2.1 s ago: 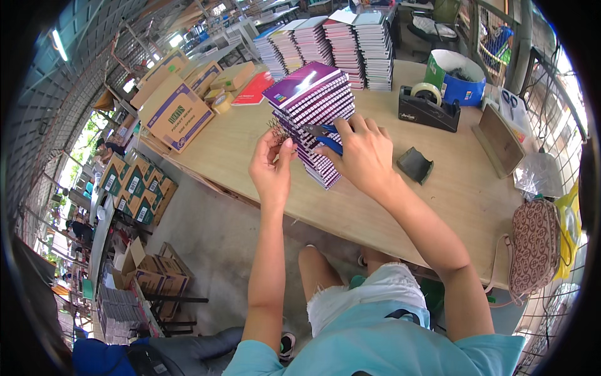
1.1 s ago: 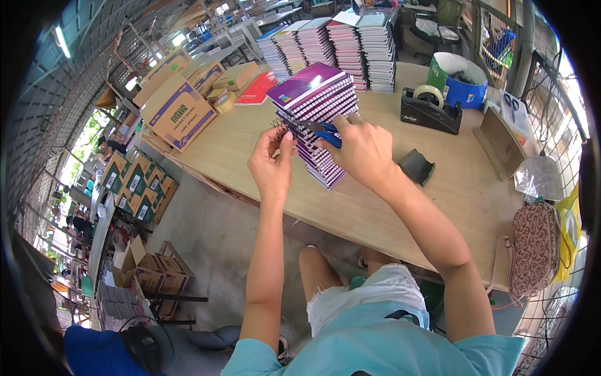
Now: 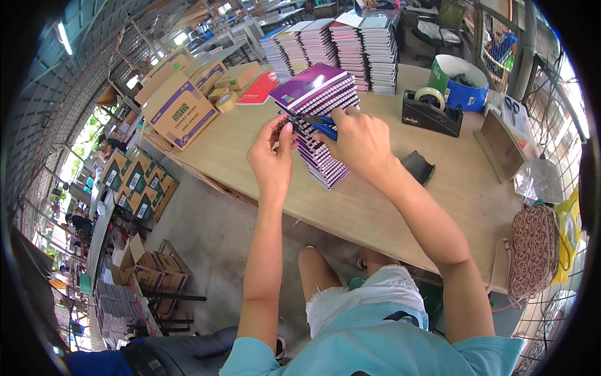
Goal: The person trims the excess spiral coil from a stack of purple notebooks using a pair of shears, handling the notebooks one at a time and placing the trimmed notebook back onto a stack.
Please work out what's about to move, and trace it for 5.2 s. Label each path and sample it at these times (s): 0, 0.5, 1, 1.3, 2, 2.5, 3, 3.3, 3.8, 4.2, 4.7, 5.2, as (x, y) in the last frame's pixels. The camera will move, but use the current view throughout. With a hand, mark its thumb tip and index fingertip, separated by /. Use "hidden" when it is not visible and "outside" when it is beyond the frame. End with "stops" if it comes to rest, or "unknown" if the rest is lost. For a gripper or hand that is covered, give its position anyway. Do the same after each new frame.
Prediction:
blue-handled cutting pliers: (320, 124) (323, 123) (324, 122) (336, 123) (486, 178) (367, 160) (317, 138) (316, 136) (319, 134) (320, 135) (321, 137) (321, 141)
left hand: (289, 124)/(286, 115) (289, 124)/(286, 117) (287, 125)/(286, 119) (272, 128)/(278, 124) (447, 57)/(442, 56) (285, 45)/(287, 42) (302, 81)/(303, 74) stops
right hand: (320, 143)/(339, 124) (324, 139)/(343, 117) (323, 137)/(341, 121) (330, 138)/(349, 119) (501, 176)/(477, 165) (365, 174)/(376, 146) (315, 154)/(329, 127) (314, 149)/(327, 126) (317, 138)/(322, 143) (316, 147)/(330, 128) (315, 150)/(332, 130) (319, 139)/(323, 144)

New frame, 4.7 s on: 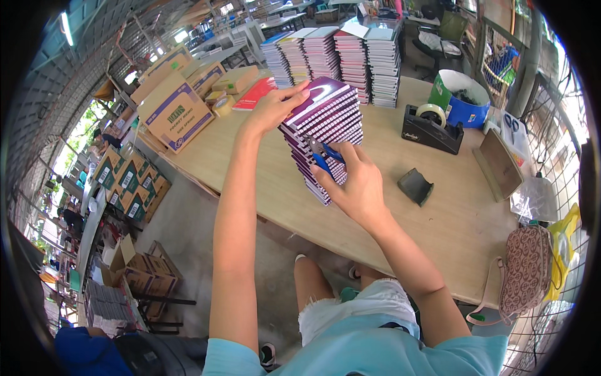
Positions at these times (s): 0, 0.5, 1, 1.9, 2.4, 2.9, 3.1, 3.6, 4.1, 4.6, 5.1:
blue-handled cutting pliers: (323, 155) (323, 159) (330, 167) (324, 171) (333, 174) (331, 173) (329, 173) (328, 178) (326, 178) (328, 181) (330, 175)
right hand: (317, 169)/(334, 149) (321, 158)/(324, 162) (323, 162)/(330, 168) (323, 178)/(333, 171) (329, 184)/(342, 167) (328, 186)/(341, 169) (327, 182)/(338, 169) (325, 187)/(336, 174) (324, 190)/(336, 170) (325, 195)/(337, 171) (329, 187)/(337, 165)

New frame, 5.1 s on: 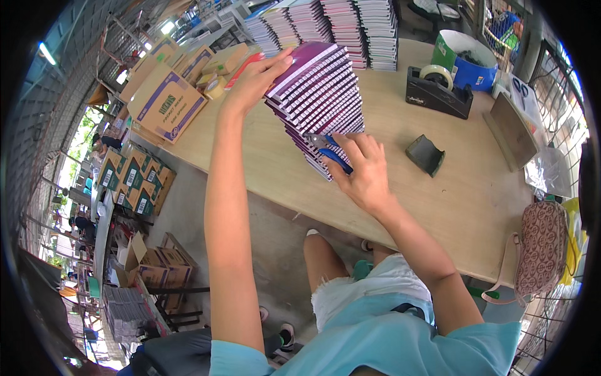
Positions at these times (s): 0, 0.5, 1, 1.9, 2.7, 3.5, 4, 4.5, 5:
blue-handled cutting pliers: (329, 149) (335, 148) (337, 157) (338, 161) (333, 159) (338, 168) stops
right hand: (330, 162)/(336, 137) (331, 161)/(337, 150) (332, 159)/(336, 160) (336, 171)/(347, 151) (336, 164)/(340, 159) (335, 178)/(345, 164) (336, 177)/(341, 172) (339, 177)/(344, 154) (340, 175)/(344, 154)

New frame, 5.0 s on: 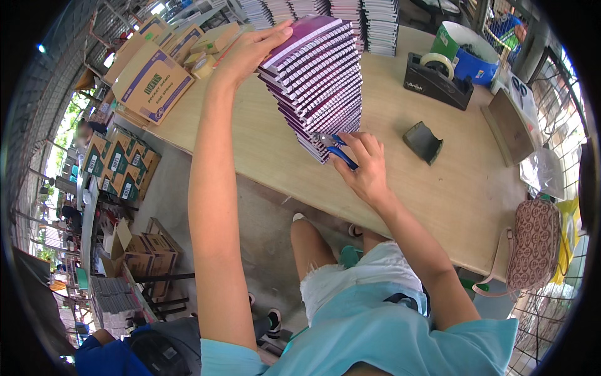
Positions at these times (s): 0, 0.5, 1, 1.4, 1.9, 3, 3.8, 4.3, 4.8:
blue-handled cutting pliers: (335, 148) (334, 153) (335, 153) (335, 159) (341, 165) (343, 170) (341, 163) (342, 165) (342, 176)
right hand: (335, 158)/(341, 136) (335, 157)/(336, 148) (337, 166)/(346, 144) (334, 160)/(335, 159) (334, 159)/(334, 163) (337, 165)/(338, 166) (339, 171)/(348, 157) (340, 171)/(345, 163) (335, 166)/(341, 171)

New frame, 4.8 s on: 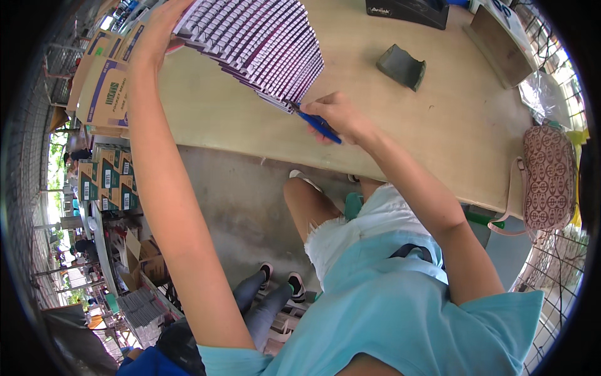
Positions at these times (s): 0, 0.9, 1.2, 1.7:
blue-handled cutting pliers: (315, 122) (309, 114) (322, 110) (314, 110)
right hand: (303, 113)/(312, 117) (310, 125)/(318, 110) (308, 107)/(317, 103) (311, 115)/(318, 102)

